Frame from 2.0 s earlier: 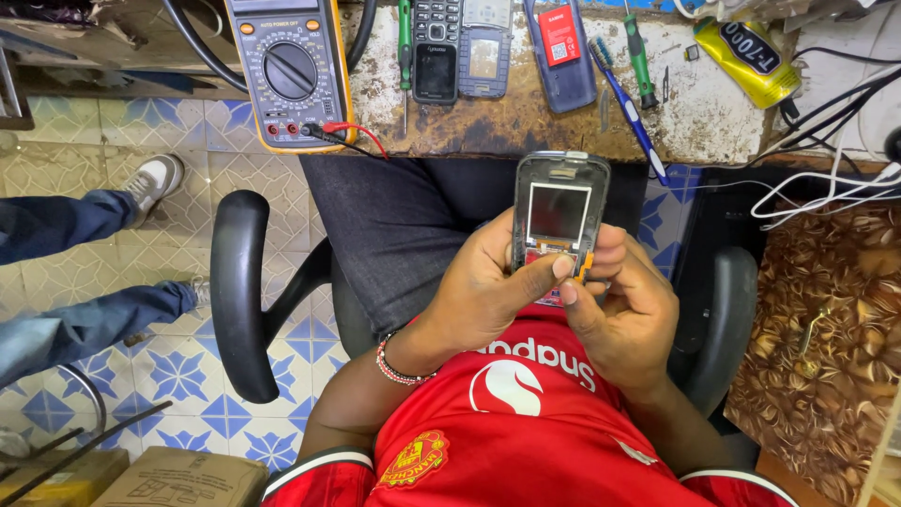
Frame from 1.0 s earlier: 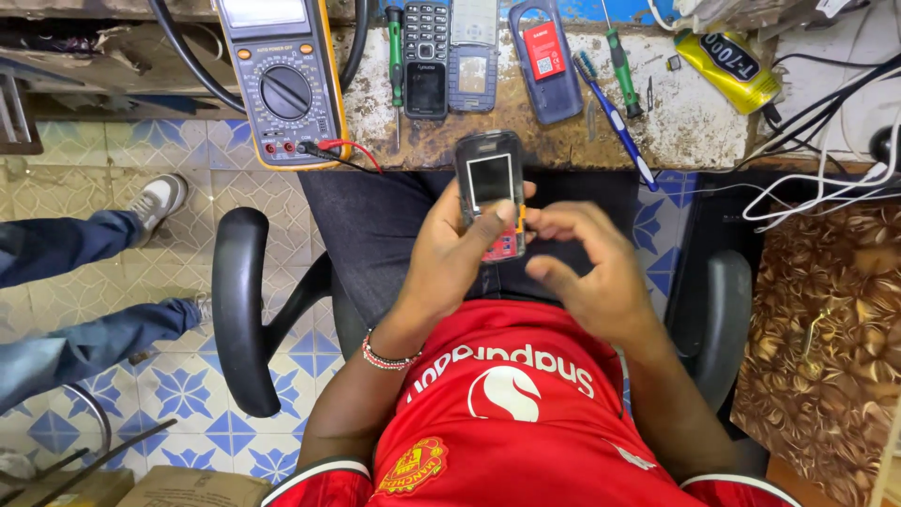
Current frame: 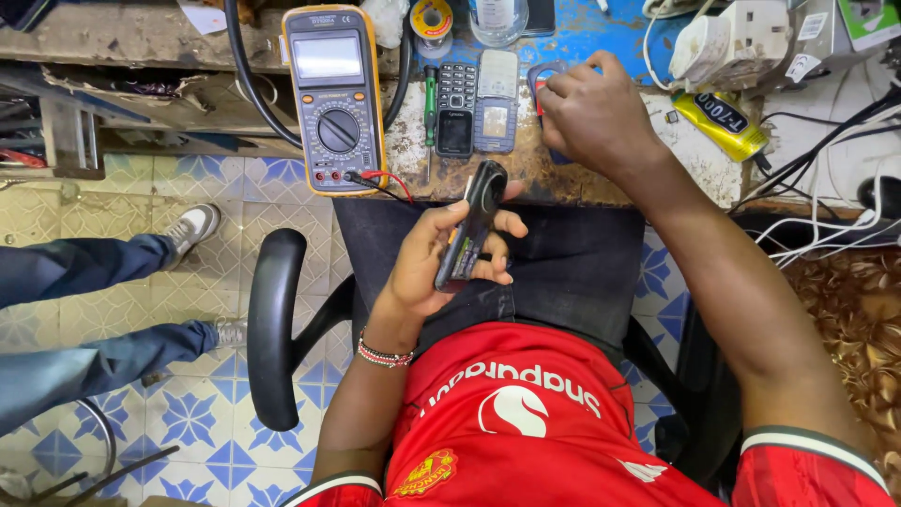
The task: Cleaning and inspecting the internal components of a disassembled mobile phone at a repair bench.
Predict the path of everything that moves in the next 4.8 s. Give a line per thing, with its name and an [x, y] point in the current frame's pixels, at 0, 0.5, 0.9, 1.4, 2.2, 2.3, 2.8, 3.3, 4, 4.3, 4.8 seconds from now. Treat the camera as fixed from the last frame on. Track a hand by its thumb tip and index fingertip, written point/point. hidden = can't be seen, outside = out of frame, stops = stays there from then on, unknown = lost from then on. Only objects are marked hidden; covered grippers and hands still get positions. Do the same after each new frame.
disassembled black mobile phone: [470, 225] [478, 229] [487, 231] [487, 234] [476, 246] [479, 238] [528, 237] [553, 246] [579, 230] [570, 230] [565, 226]
red phone battery: [541, 96] [541, 157] [541, 227] [491, 267] hidden hidden hidden hidden hidden hidden hidden
small orange plastic strip: [478, 238] [446, 242] [459, 242] hidden hidden hidden hidden [524, 290] [544, 257] [535, 245] [494, 160]
left hand: [466, 207]/[517, 190] [454, 208]/[539, 190] [467, 205]/[541, 186] [472, 209]/[536, 192] [473, 230]/[510, 182] [481, 226]/[490, 173] [522, 265]/[521, 193] [500, 239]/[567, 232] [548, 265]/[534, 240] [536, 256]/[530, 247] [502, 164]/[493, 154]
right hand: [548, 109]/[550, 97] [550, 63]/[552, 43] [558, 223]/[566, 169] [506, 259]/[515, 230] [459, 342]/[482, 252] [471, 334]/[486, 243] [535, 286]/[521, 252] [563, 298]/[543, 258] [580, 279]/[569, 248] [572, 277]/[562, 248] [573, 273]/[555, 244]

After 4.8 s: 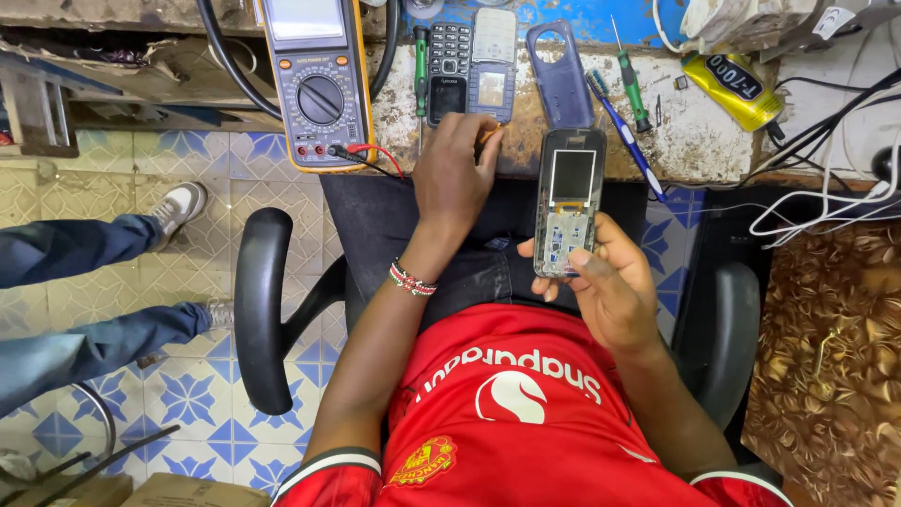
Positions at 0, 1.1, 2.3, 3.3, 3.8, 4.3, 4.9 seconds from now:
disassembled black mobile phone: [569, 204] [562, 233] [559, 235] [562, 239] stops
left hand: [500, 136]/[490, 126] [570, 279]/[594, 218] [564, 278]/[578, 203] [556, 273]/[583, 205] [560, 267]/[583, 206] [564, 271]/[587, 208] [564, 271]/[590, 209]
right hand: [577, 255]/[557, 224] [560, 313]/[549, 262] [579, 273]/[583, 260] [580, 280]/[586, 265] [564, 298]/[547, 270] [575, 280]/[558, 309] [576, 278]/[569, 309]

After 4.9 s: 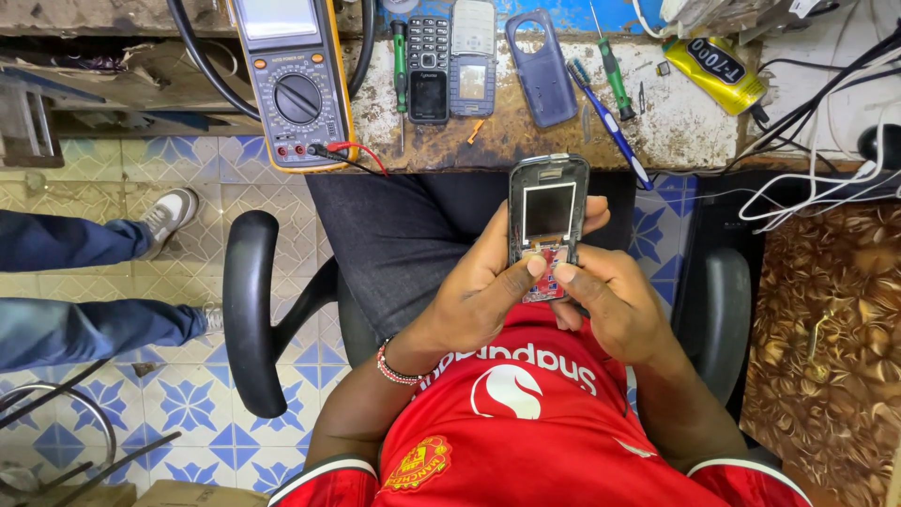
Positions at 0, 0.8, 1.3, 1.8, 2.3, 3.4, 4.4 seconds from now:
disassembled black mobile phone: [546, 228] [545, 226] [550, 226] [553, 231] [552, 233] [552, 238] [526, 248]
left hand: [543, 258]/[570, 195] [557, 292]/[570, 199] [557, 295]/[568, 192] [563, 284]/[576, 211] [555, 276]/[574, 216] [554, 284]/[575, 217] [560, 270]/[556, 202]
right hand: [560, 266]/[555, 298] [565, 267]/[560, 303] [567, 268]/[559, 304] [567, 271]/[559, 310] [567, 273]/[553, 303] [568, 277]/[548, 308] [547, 283]/[545, 313]

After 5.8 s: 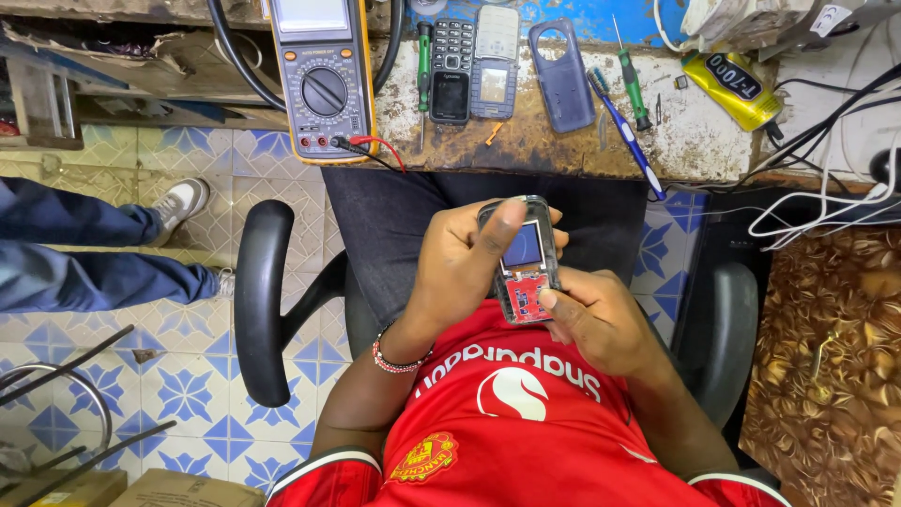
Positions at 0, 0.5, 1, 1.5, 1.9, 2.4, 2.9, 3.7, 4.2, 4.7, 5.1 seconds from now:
disassembled black mobile phone: [522, 261] [554, 258] [548, 253] [540, 249] [541, 252] [534, 269] [541, 266] [521, 260] [529, 264] stops
left hand: [523, 209]/[555, 224] [488, 182]/[508, 197] [531, 242]/[534, 155] [569, 253]/[563, 187] [552, 248]/[565, 218] [513, 217]/[546, 178] [485, 182]/[480, 161] [541, 227]/[547, 181] [507, 217]/[557, 187] [561, 258]/[566, 183] [565, 262]/[569, 194]
right hand: [544, 293]/[555, 334] [570, 299]/[569, 335] [563, 292]/[564, 330] [559, 289]/[568, 329] [559, 292]/[565, 328] [555, 303]/[567, 340] [561, 301]/[571, 341] [543, 296]/[552, 321] [548, 300]/[555, 328] stops

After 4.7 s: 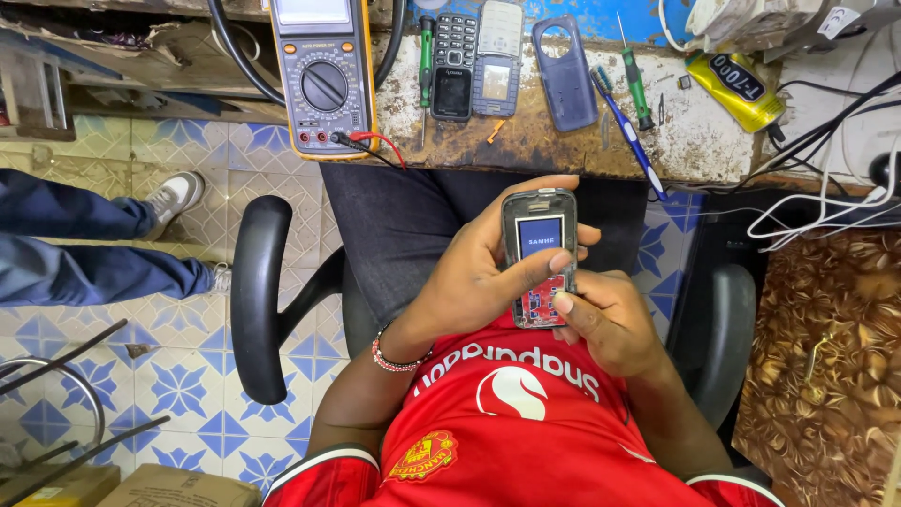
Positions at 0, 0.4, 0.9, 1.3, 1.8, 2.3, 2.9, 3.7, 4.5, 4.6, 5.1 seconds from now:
disassembled black mobile phone: [541, 258] [537, 261] [533, 266] [528, 275] [567, 396] [551, 223] [528, 218] [527, 203] [520, 199] stops
blue and white toothbrush: [629, 132] [629, 132] [629, 132] [629, 132] [629, 132] [629, 132] [643, 135] [607, 192] [596, 185] [616, 194] [619, 193]
left hand: [567, 260]/[572, 184] [571, 263]/[574, 195] [506, 211]/[570, 207] [489, 215]/[567, 219] [507, 446]/[616, 285] [559, 270]/[570, 216] [529, 245]/[541, 204] [526, 232]/[536, 184] [517, 229]/[530, 186] stops
right hand: [559, 296]/[566, 329] [556, 300]/[565, 330] [551, 304]/[559, 331] [550, 312]/[564, 335] [593, 422]/[548, 396] [648, 243]/[593, 280] [658, 150]/[662, 146] [621, 196]/[612, 202] [614, 194]/[606, 200] [631, 199]/[624, 208] [630, 198]/[627, 211]

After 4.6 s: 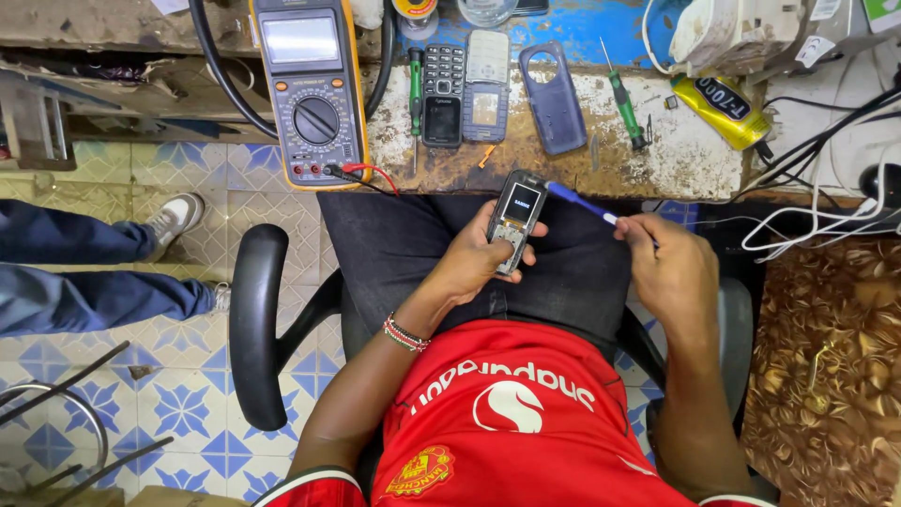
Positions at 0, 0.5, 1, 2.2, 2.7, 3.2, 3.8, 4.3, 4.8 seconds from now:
disassembled black mobile phone: [515, 223] [511, 218] [514, 219] [542, 239] [546, 254] [496, 255] [513, 275] stops
red phone battery: hidden hidden hidden hidden hidden [503, 280] [510, 306] [537, 329] [562, 336]
blue and white toothbrush: [605, 215] [609, 215] [605, 219] [655, 151] stops
left hand: [510, 251]/[521, 207] [507, 248]/[518, 205] [507, 250]/[518, 208] [546, 271]/[548, 212] [547, 279]/[541, 214] [474, 216]/[519, 183] [500, 227]/[560, 223] [488, 218]/[558, 218] [484, 216]/[562, 216]
right hand: [622, 220]/[615, 228] [621, 218]/[618, 231] [622, 226]/[613, 235] [598, 267]/[566, 273] [554, 289]/[540, 300] [497, 322]/[512, 276] [492, 347]/[521, 276] [527, 338]/[554, 311] [516, 314]/[525, 299]

